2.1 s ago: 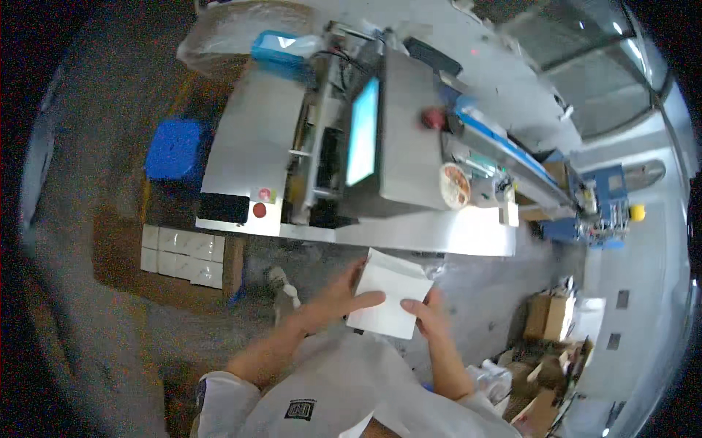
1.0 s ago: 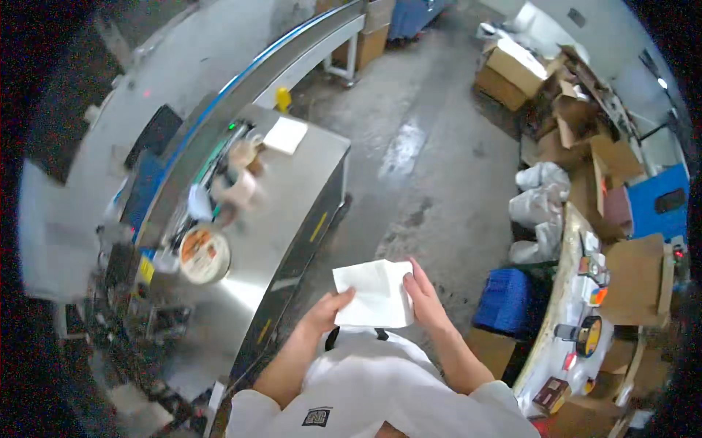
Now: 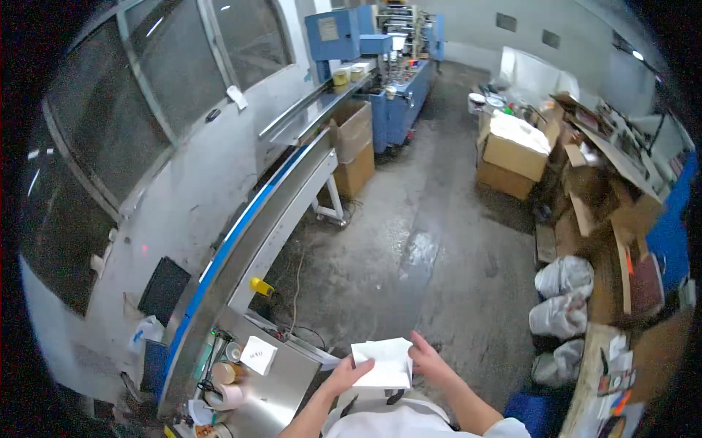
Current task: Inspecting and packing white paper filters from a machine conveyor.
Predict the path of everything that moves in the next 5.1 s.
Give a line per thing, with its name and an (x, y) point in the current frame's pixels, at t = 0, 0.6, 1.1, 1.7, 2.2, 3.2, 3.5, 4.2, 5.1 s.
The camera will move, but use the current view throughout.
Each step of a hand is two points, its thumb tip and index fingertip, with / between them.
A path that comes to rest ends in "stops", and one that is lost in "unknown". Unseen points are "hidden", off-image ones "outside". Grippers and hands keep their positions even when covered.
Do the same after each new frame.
white paper stack: (382, 364) (259, 260) (163, 292) (181, 344) (152, 361) hidden hidden hidden hidden
left hand: (377, 361)/(377, 356) (296, 280)/(294, 272) (231, 340)/(228, 350) (275, 321)/(279, 333) (280, 304)/(284, 317) (359, 162)/(359, 166) (381, 129)/(381, 133) (368, 93)/(368, 96) (339, 72)/(334, 79)
right hand: (411, 352)/(416, 338) (314, 255)/(317, 241) (190, 288)/(190, 287) (188, 334)/(192, 336) (188, 293)/(192, 298) (363, 133)/(361, 138) (392, 122)/(390, 127) (376, 93)/(377, 96) (352, 82)/(345, 75)

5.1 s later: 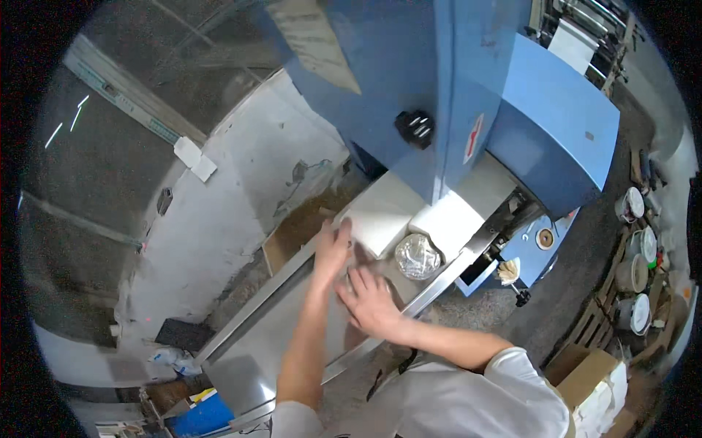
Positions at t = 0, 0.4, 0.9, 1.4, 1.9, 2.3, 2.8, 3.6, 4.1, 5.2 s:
thin white paper stack: (369, 232) (375, 229) (383, 228) (315, 252) (290, 325) (288, 324) (289, 323) (292, 311) (292, 303) (284, 313)
thick white paper stack: (382, 217) (387, 212) (394, 213) (331, 239) (303, 318) (301, 317) (303, 316) (312, 303) (314, 296) (313, 289)
yellow glass jar: (358, 291) (358, 302) (362, 300) (355, 290) (383, 217) stops
left hand: (345, 222)/(336, 221) (374, 202)/(356, 198) (380, 199)/(365, 204) (300, 237)/(304, 230) (298, 303)/(282, 290) (285, 317)/(271, 317) (293, 311)/(310, 305) (300, 284)/(312, 278) (297, 286)/(309, 279) (277, 312)/(293, 302)
right hand: (358, 312)/(345, 279) (357, 324)/(347, 294) (360, 327)/(348, 294) (360, 310)/(343, 279) (346, 267)/(342, 246) (321, 280)/(323, 281) (313, 288)/(315, 289) (309, 260)/(310, 269) (313, 255)/(316, 261) (324, 295)/(333, 243)

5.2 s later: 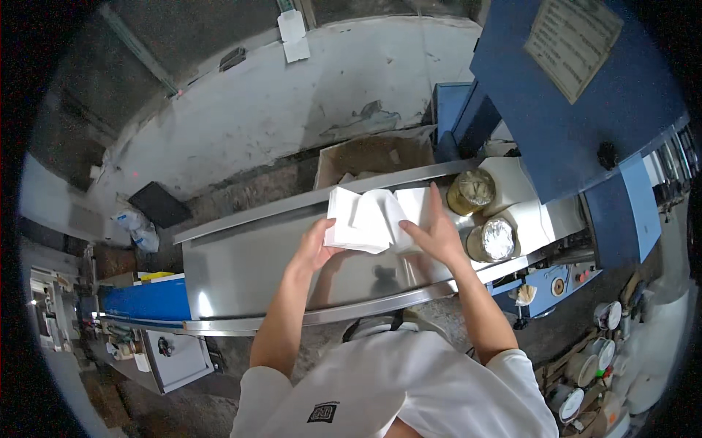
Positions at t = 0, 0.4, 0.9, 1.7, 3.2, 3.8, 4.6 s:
thin white paper stack: (354, 222) (368, 234) (365, 233) (350, 243) (233, 435) outside outside
thick white paper stack: (412, 212) (411, 218) (410, 216) (415, 216) (302, 384) outside outside
left hand: (334, 218)/(352, 218) (386, 211)/(366, 202) (357, 225)/(346, 201) (335, 239)/(328, 223) (238, 419)/(238, 409) outside outside
right hand: (407, 225)/(442, 183) (404, 227)/(439, 185) (405, 225)/(442, 185) (434, 212)/(454, 190) (312, 389)/(307, 363) outside outside

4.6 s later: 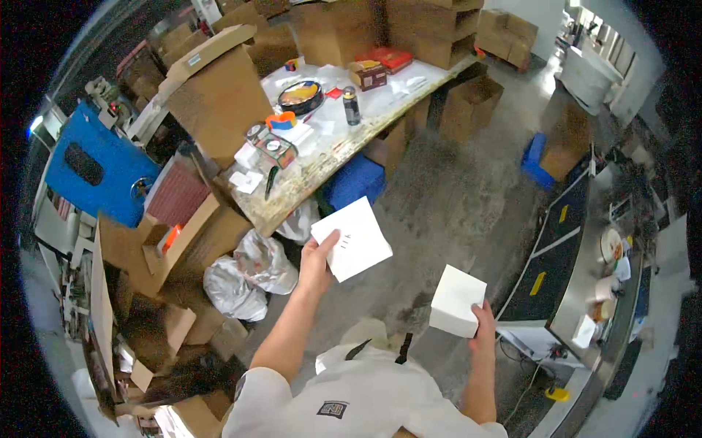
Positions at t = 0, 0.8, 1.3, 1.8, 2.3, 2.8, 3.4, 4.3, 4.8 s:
thin white paper stack: (352, 239) (390, 91) (408, 74) hidden hidden hidden hidden hidden hidden
thick white paper stack: (457, 301) (489, 184) (490, 163) (502, 265) (458, 425) outside outside hidden hidden
left hand: (339, 234)/(342, 229) (383, 95)/(387, 99) (457, 138)/(460, 150) (514, 245)/(508, 265) (450, 429)/(443, 436) outside outside unknown
right hand: (478, 308)/(478, 295) (504, 180)/(505, 184) (502, 161)/(511, 170) (514, 284)/(518, 309) outside outside outside unknown

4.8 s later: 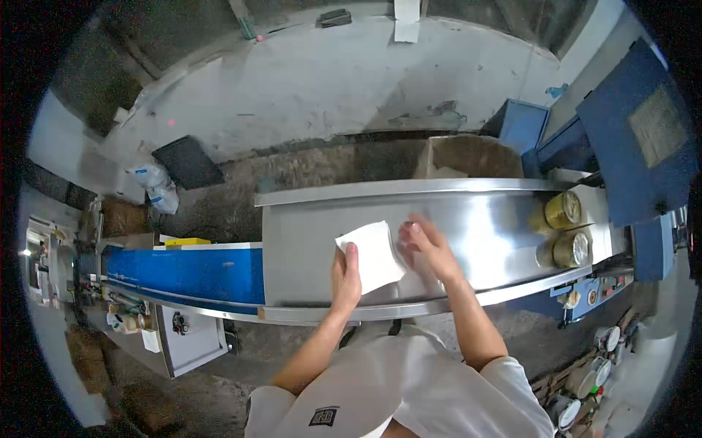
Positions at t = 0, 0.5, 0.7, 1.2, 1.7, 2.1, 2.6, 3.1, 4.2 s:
thick white paper stack: (371, 256) (382, 248) (390, 246) (387, 250) (393, 267) (380, 266) (377, 265) (388, 264) (342, 257)
left hand: (357, 245)/(352, 239) (371, 231)/(363, 226) (378, 226)/(370, 218) (373, 223)/(388, 231) (372, 239)/(371, 229) (363, 238)/(367, 231) (357, 240)/(363, 232) (375, 240)/(360, 226) (326, 256)/(317, 239)
right hand: (413, 232)/(415, 218) (398, 227)/(385, 232) (412, 223)/(394, 221) (416, 224)/(404, 225) (410, 241)/(405, 227) (413, 238)/(402, 225) (418, 246)/(398, 231) (407, 246)/(394, 246) (370, 248)/(376, 242)

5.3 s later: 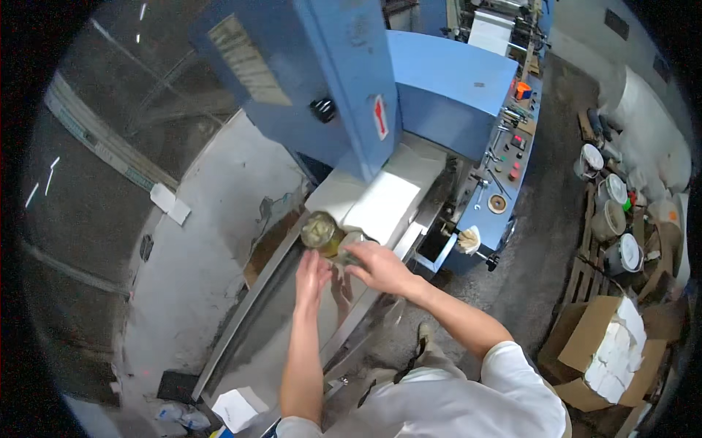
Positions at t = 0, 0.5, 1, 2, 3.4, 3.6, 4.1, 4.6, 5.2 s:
white paper stack: (373, 217) (373, 217) (373, 217) (367, 241) (258, 359) stops
yellow glass jar: (320, 233) (320, 233) (320, 233) (320, 233) (318, 241) (322, 263) (330, 268) stops
pale jar with foil top: (353, 252) (356, 254) (355, 261) (448, 262) (372, 229) stops
left hand: (318, 254)/(321, 253) (307, 251)/(307, 251) (324, 274)/(322, 273) (357, 253)/(339, 246) (265, 301)/(262, 295) (291, 244)/(285, 244) (337, 193)/(328, 198) (337, 195)/(327, 197) (341, 197)/(331, 204)
right hand: (355, 270)/(353, 247) (373, 274)/(351, 240) (374, 281)/(357, 235) (460, 270)/(447, 235) (326, 256)/(301, 234) (330, 280)/(309, 252) (334, 292)/(320, 261) stops

